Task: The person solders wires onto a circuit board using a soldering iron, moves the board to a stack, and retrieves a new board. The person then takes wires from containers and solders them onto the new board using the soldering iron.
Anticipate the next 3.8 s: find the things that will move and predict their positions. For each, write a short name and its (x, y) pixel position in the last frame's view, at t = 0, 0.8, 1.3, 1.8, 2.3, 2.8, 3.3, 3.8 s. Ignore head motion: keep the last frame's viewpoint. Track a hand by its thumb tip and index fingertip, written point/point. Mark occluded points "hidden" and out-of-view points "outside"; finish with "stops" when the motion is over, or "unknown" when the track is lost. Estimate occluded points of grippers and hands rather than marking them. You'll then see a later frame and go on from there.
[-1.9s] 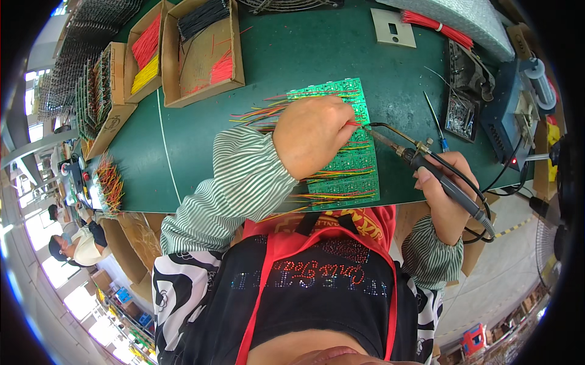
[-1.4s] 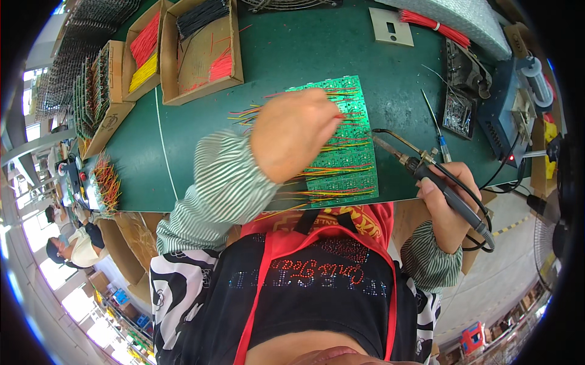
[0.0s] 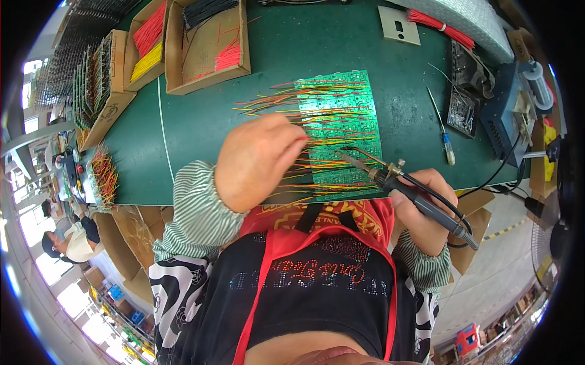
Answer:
soldering iron with solder feed tube: (413, 195) (416, 193) (426, 194) (424, 191) (433, 195) (438, 194) (440, 194) (422, 219)
few thin red wires: (307, 139) (330, 148) (342, 148) (347, 142) (342, 135) (364, 140) (365, 141) (324, 171)
left hand: (304, 148)/(300, 141) (325, 153)/(318, 148) (334, 152)/(330, 146) (343, 148)/(334, 145) (340, 145)/(332, 139) (361, 146)/(352, 142) (361, 145)/(351, 143) (318, 172)/(314, 167)
right hand: (395, 194)/(404, 184) (399, 190)/(407, 178) (411, 194)/(420, 183) (409, 190)/(417, 180) (419, 193)/(428, 183) (424, 192)/(433, 183) (427, 193)/(436, 183) (407, 218)/(418, 206)

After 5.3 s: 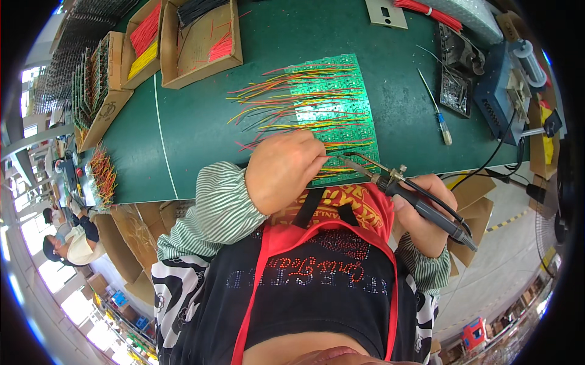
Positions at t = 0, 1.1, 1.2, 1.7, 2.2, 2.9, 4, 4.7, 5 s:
soldering iron with solder feed tube: (413, 201) (423, 199) (424, 198) (422, 196) (431, 187) (387, 158) (394, 157) (425, 172) (433, 187)
few thin red wires: (328, 157) (337, 148) (344, 153) (350, 150) (350, 142) hidden hidden hidden hidden
small bunch of thin red wires: hidden hidden hidden hidden hidden (224, 50) (213, 67) (217, 84) (341, 139)
left hand: (323, 160)/(315, 158) (327, 156)/(324, 151) (337, 158)/(333, 154) (343, 156)/(335, 152) (340, 155)/(333, 151) (225, 41)/(220, 40) (209, 68)/(210, 64) (216, 90)/(215, 86) (334, 142)/(328, 137)
right hand: (396, 198)/(406, 188) (408, 200)/(417, 189) (411, 200)/(420, 189) (407, 197)/(416, 186) (415, 188)/(426, 177) (370, 175)/(392, 155) (374, 172)/(399, 148) (410, 183)/(431, 166) (422, 192)/(435, 179)

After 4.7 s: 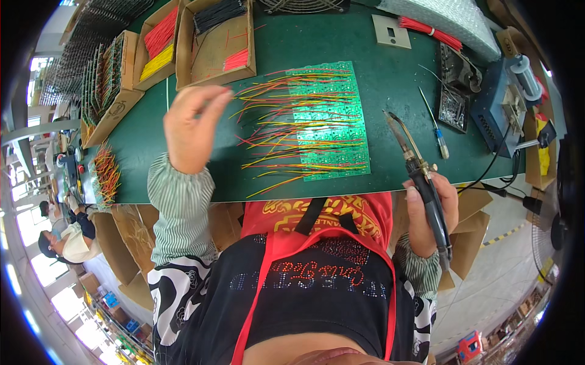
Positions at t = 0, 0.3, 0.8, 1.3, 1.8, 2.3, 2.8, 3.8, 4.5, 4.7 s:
soldering iron with solder feed tube: (422, 182) (429, 197) (421, 200) (424, 199) (414, 220) (385, 219) (381, 214) (395, 217) (408, 219) (409, 218)
small bunch of thin red wires: (229, 94) (344, 151) (352, 146) (352, 147) (325, 157) (305, 177) (311, 177) (323, 176) (337, 176) (339, 174)
left hand: (227, 100)/(227, 95) (337, 154)/(332, 149) (346, 151)/(340, 147) (347, 151)/(341, 148) (319, 162)/(312, 158) (302, 182)/(296, 177) unknown
right hand: (408, 193)/(428, 177) (419, 202)/(432, 190) (407, 198)/(416, 188) (410, 198)/(421, 189) (401, 219)/(413, 209) (368, 222)/(377, 210) (365, 217)/(373, 204) (379, 218)/(390, 208) (395, 219)/(406, 211) (397, 217)/(408, 210)

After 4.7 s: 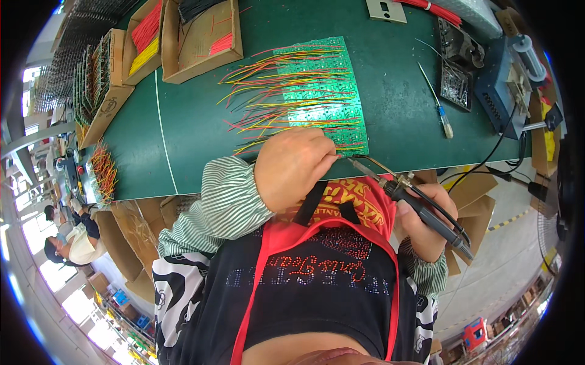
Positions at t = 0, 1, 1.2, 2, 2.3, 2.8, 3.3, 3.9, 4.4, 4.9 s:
soldering iron with solder feed tube: (413, 203) (427, 203) (425, 202) (434, 187) (432, 168) (415, 138) (410, 123) (406, 122) (418, 124) (421, 119)
green circuit board with red, yellow and black wires: (323, 95) (323, 95) (323, 95) (323, 95) (323, 95) (323, 95) (323, 95) (267, 104) (81, 152) (90, 186)
small bunch of thin red wires: (337, 156) (354, 154) (356, 153) (352, 154) (249, 117) (205, 34) hidden hidden hidden hidden
left hand: (333, 160)/(326, 156) (347, 158)/(342, 153) (349, 157)/(344, 152) (344, 159)/(340, 154) (247, 124)/(243, 119) (201, 39)/(198, 38) (289, 39)/(289, 31) (222, 91)/(220, 84) (82, 186)/(83, 182) (98, 202)/(103, 209)
right hand: (401, 202)/(412, 194) (414, 204)/(424, 194) (412, 203)/(422, 194) (425, 187)/(435, 179) (429, 168)/(435, 156) (406, 137)/(416, 127) (401, 127)/(412, 115) (395, 123)/(407, 109) (407, 118)/(414, 108) (409, 114)/(417, 103)

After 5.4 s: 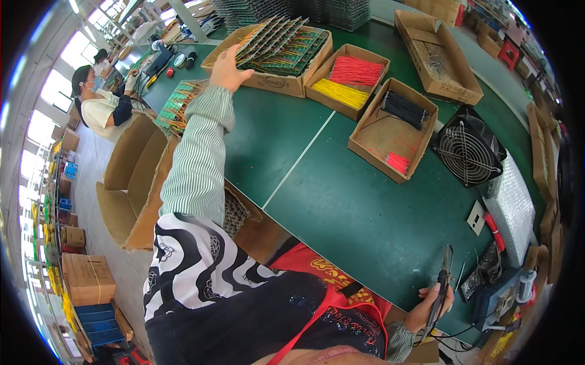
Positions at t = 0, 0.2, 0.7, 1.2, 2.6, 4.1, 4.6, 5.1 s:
stack of green circuit boards with red and yellow wires: (268, 40) (272, 40) (276, 37) (278, 27) (295, 33) (292, 34) (287, 31) (290, 29)
left hand: (251, 70)/(236, 47) (262, 65)/(252, 34) (260, 61)/(261, 35) (258, 43)/(265, 23) (291, 51)/(309, 36) (285, 57)/(284, 62) (274, 36)/(274, 52) (277, 33)/(277, 42)

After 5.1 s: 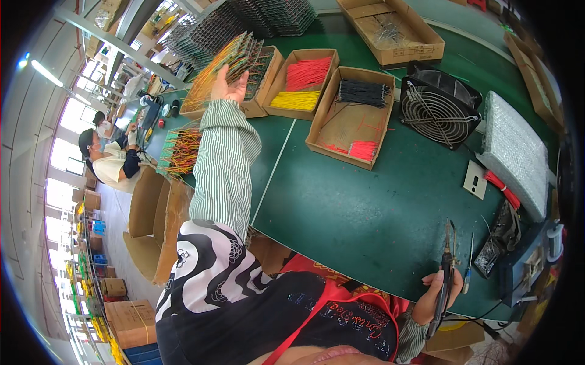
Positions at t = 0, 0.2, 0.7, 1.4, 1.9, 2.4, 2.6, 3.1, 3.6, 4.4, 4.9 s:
soldering iron with solder feed tube: (446, 272) (446, 272) (446, 273) (453, 273) (459, 275) (453, 265) (452, 260) (456, 256) stops
stack of green circuit boards with red and yellow wires: (237, 57) (237, 56) (227, 53) (366, 181) (397, 218) (399, 237) (403, 240) (409, 234) (408, 235) (412, 238) (413, 238)
left hand: (225, 66)/(231, 73) (222, 65)/(228, 70) (214, 66)/(217, 73) (309, 205)/(322, 176) (363, 250)/(363, 214) (346, 278)/(350, 276) (355, 277)/(358, 275) (325, 235)/(332, 228) (378, 232)/(370, 224) (382, 238)/(377, 233) (380, 236)/(376, 230)
right hand: (441, 274)/(452, 267) (441, 274)/(452, 267) (441, 273)/(452, 267) (449, 272)/(459, 265) (453, 274)/(464, 266) (448, 264)/(460, 254) (445, 258)/(457, 248) (451, 253)/(461, 242) stops

